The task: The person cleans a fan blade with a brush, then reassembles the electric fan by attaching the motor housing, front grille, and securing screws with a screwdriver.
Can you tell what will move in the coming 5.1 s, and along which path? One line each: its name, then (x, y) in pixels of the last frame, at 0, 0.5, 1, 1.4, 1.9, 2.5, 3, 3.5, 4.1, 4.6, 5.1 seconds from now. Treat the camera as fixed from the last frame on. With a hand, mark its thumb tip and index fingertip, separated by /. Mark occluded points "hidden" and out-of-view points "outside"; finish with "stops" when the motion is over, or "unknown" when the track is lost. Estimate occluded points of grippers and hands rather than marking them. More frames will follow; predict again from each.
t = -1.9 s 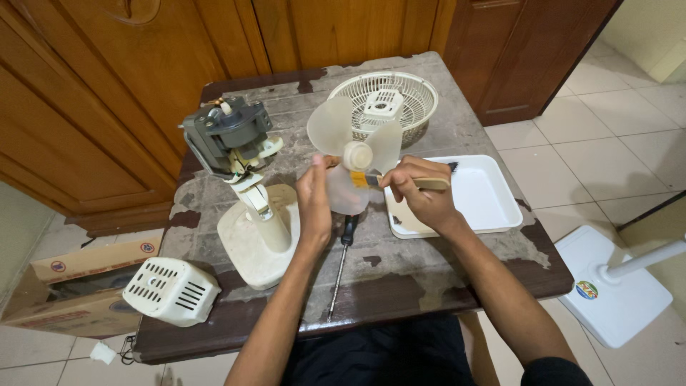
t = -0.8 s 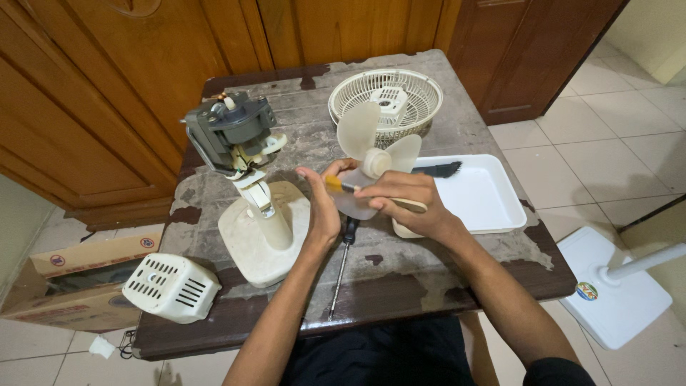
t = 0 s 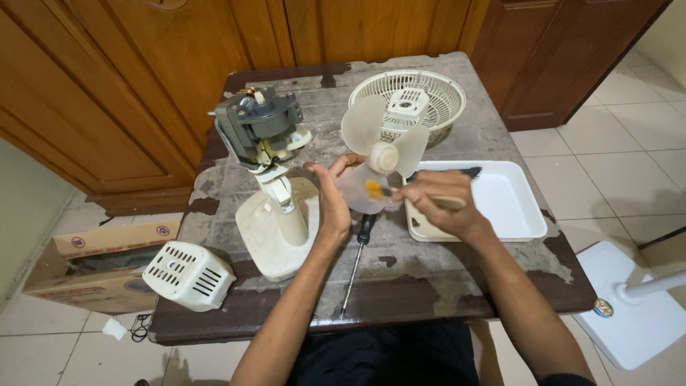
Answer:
translucent fan blade: (383, 158) (376, 157) (376, 155) (387, 163) (389, 167) (398, 181) (398, 178) (399, 179) (398, 177) (396, 177) (400, 182)
wooden brush with orange bristles: (413, 196) (405, 207) (403, 210) (458, 174) (443, 185) (440, 179) (452, 166) (458, 160) (449, 165) (434, 168) (432, 172)
left hand: (309, 166)/(364, 161) (311, 159)/(360, 161) (317, 157)/(361, 160) (356, 160)/(373, 168) (373, 163)/(376, 170) (389, 173)/(385, 175) (385, 171)/(381, 171) (387, 172)/(385, 172) (385, 170)/(382, 172) (380, 171)/(378, 173) (375, 169)/(382, 180)
right hand: (405, 190)/(394, 198) (401, 205)/(397, 214) (396, 208)/(395, 217) (470, 164)/(446, 176) (444, 170)/(428, 184) (445, 183)/(426, 178) (453, 158)/(435, 161) (459, 154)/(442, 156) (449, 160)/(433, 166) (424, 169)/(424, 148) (418, 178)/(414, 157)

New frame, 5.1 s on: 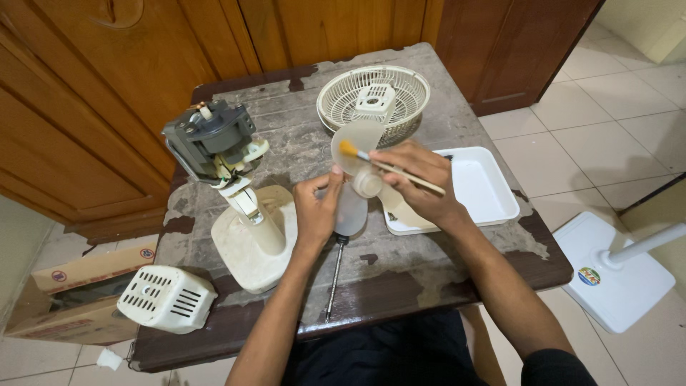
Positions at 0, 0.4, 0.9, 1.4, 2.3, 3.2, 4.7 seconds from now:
translucent fan blade: (366, 180) (369, 182) (342, 153) (335, 146) (366, 159) (387, 182) (411, 177)
wooden brush with orange bristles: (391, 168) (397, 164) (438, 158) (410, 199) hidden hidden (424, 220)
white vented motor housing: (166, 298) (166, 298) (166, 298) (166, 298) (166, 298) (166, 298) (152, 322)
left hand: (339, 169)/(349, 179) (343, 170)/(351, 177) (319, 160)/(328, 161) (321, 162)/(319, 153) (344, 168)/(352, 167) (357, 184)/(353, 175) (143, 374)/(64, 330)
right hand: (378, 175)/(372, 155) (386, 168)/(382, 145) (442, 125)/(433, 156) (400, 213)/(420, 200) (360, 182)/(367, 145) (370, 181)/(379, 175) (162, 374)/(98, 328)

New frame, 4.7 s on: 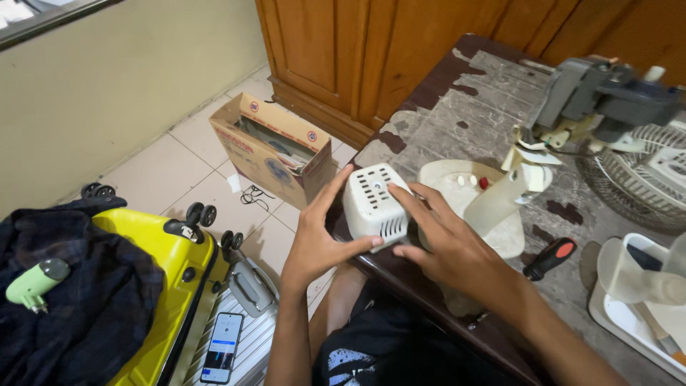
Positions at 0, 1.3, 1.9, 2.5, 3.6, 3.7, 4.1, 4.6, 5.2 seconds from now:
white vented motor housing: (376, 206) (592, 230) outside outside (654, 195) (646, 189) (625, 174) (629, 170) (623, 164)
fan stand with motor: (531, 172) (531, 172) (524, 173) (522, 171) (524, 206) (524, 206) (522, 214) (517, 218) (516, 190)
left hand: (381, 243)/(352, 166) (585, 293)/(644, 225) (629, 140)/(642, 60) (618, 136)/(630, 70) (599, 171)/(654, 106) (601, 166)/(654, 104) (615, 170)/(651, 98) (622, 171)/(653, 116) (653, 229)/(663, 124)
right hand: (395, 256)/(389, 186) (588, 278)/(662, 243) outside outside (635, 267)/outside (621, 258)/outside (580, 232)/outside (590, 226)/outside (579, 219)/outside

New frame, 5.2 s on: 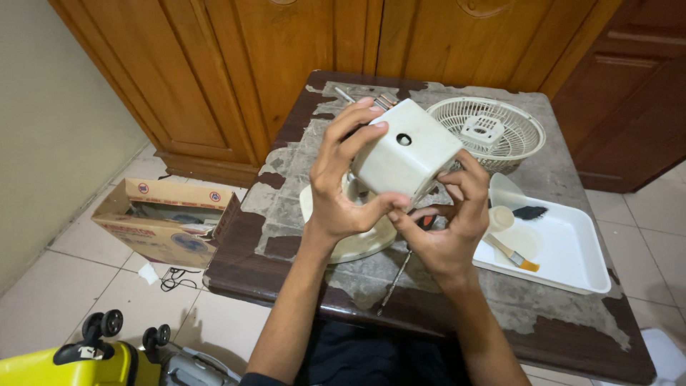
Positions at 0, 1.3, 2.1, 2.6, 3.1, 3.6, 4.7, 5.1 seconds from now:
white vented motor housing: (407, 153) (409, 149) (408, 149) (409, 149) (407, 148) (409, 148) (405, 143) (399, 140)
fan stand with motor: (356, 195) (363, 198) (365, 198) (363, 198) (361, 198) (364, 197) (371, 216) (369, 215)
left hand: (416, 201)/(382, 127) (417, 193)/(407, 140) (414, 191)/(404, 138) (415, 191)/(405, 138) (416, 190)/(403, 139) (417, 190)/(404, 138) (406, 177)/(391, 120) (394, 168)/(380, 111)
right hand: (388, 206)/(446, 171) (431, 179)/(443, 173) (431, 178)/(441, 173) (431, 174)/(440, 169) (432, 177)/(440, 170) (433, 179)/(441, 171) (422, 177)/(434, 168) (415, 168)/(426, 157)

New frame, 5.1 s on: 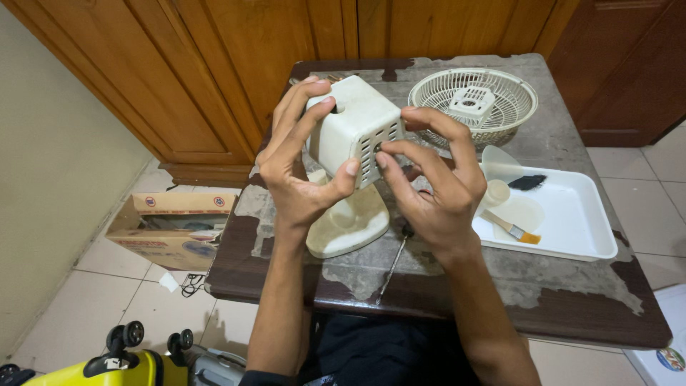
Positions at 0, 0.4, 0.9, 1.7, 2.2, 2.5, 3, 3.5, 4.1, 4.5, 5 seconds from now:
black and red screwdriver: (403, 241) (403, 241) (403, 241) (403, 241) (403, 241) (403, 241) (402, 240) (449, 212) (473, 186) stops
fan stand with motor: (341, 209) (339, 212) (340, 215) (340, 215) (341, 214) (339, 212) (339, 213) (336, 213) (354, 216) stops
left hand: (356, 158)/(331, 102) (357, 159)/(332, 104) (361, 161)/(336, 106) (365, 162)/(337, 107) (364, 164)/(338, 108) (355, 157)/(328, 99) (349, 151)/(340, 102) (349, 151)/(339, 103) (364, 145)/(356, 112) stops
right hand: (379, 154)/(386, 143) (379, 153)/(384, 146) (382, 151)/(394, 145) (386, 154)/(391, 143) (388, 169)/(389, 148) (415, 170)/(412, 161) (414, 228)/(397, 217) (444, 226)/(437, 203) (511, 212)/(512, 188) stops

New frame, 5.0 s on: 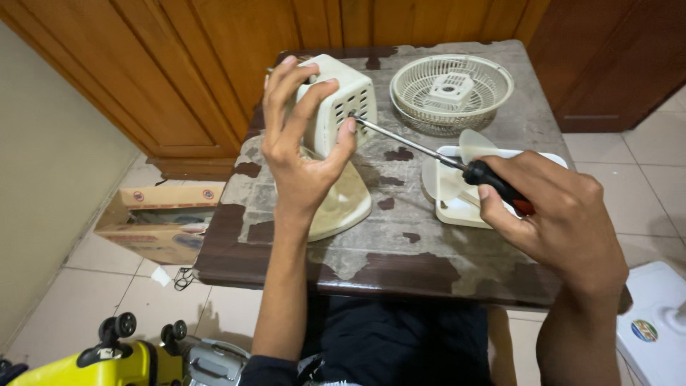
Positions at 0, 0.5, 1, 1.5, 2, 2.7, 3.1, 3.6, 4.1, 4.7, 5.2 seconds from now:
black and red screwdriver: (445, 160) (467, 142) (469, 142) (475, 135) (472, 134) (468, 136) (470, 134) (475, 133) (473, 131) stops
fan stand with motor: (337, 196) (353, 184) (351, 195) (355, 193) (355, 195) (356, 197) (356, 196) (358, 196) (358, 197) (356, 197) (351, 200)
small metal screw: (353, 116) (372, 113) (374, 113) (377, 110) (373, 110) (373, 111) (373, 111) (377, 108) (374, 108) (370, 108) (365, 108)
left hand: (346, 124)/(334, 90) (346, 123)/(337, 92) (360, 126)/(348, 88) (361, 122)/(351, 83) stops
right hand: (481, 186)/(485, 162) (481, 173)/(507, 140) (481, 174)/(511, 136) (483, 159)/(520, 133) (475, 162)/(510, 128) (477, 167)/(517, 138) (487, 160)/(519, 129) (480, 163)/(514, 132) (475, 160)/(511, 128) (484, 153)/(511, 123) (484, 157)/(511, 124)

